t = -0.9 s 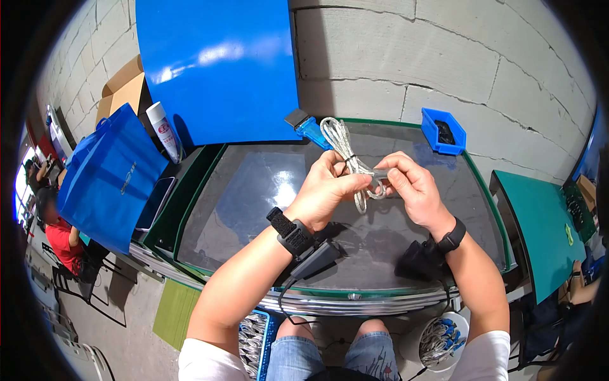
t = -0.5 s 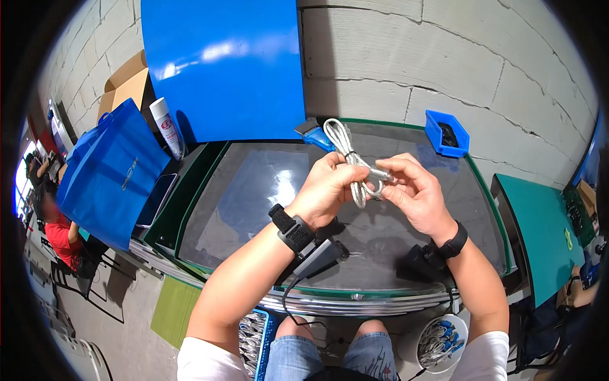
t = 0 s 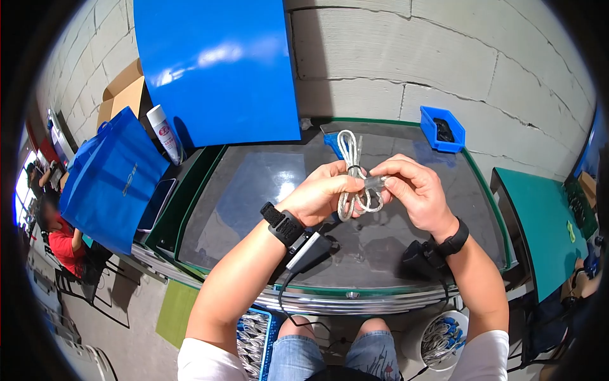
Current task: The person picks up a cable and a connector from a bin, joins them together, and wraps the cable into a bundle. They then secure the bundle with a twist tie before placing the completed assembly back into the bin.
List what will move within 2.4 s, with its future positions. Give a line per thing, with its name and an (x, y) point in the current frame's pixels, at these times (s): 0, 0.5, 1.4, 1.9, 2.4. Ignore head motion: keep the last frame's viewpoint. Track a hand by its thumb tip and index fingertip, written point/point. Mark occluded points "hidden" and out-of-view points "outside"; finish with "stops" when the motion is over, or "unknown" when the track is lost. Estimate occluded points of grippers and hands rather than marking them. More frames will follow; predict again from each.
bundled silver cable with blue connector: (353, 171) (348, 158) (342, 152) (343, 156) (324, 173)
left hand: (361, 179)/(363, 177) (357, 167)/(357, 151) (353, 158)/(353, 152) (333, 143)/(350, 149) (338, 165)/(338, 165)
right hand: (387, 179)/(375, 174) (372, 191)/(370, 166) (368, 195)/(364, 162) (388, 170)/(370, 160) (378, 185)/(370, 181)

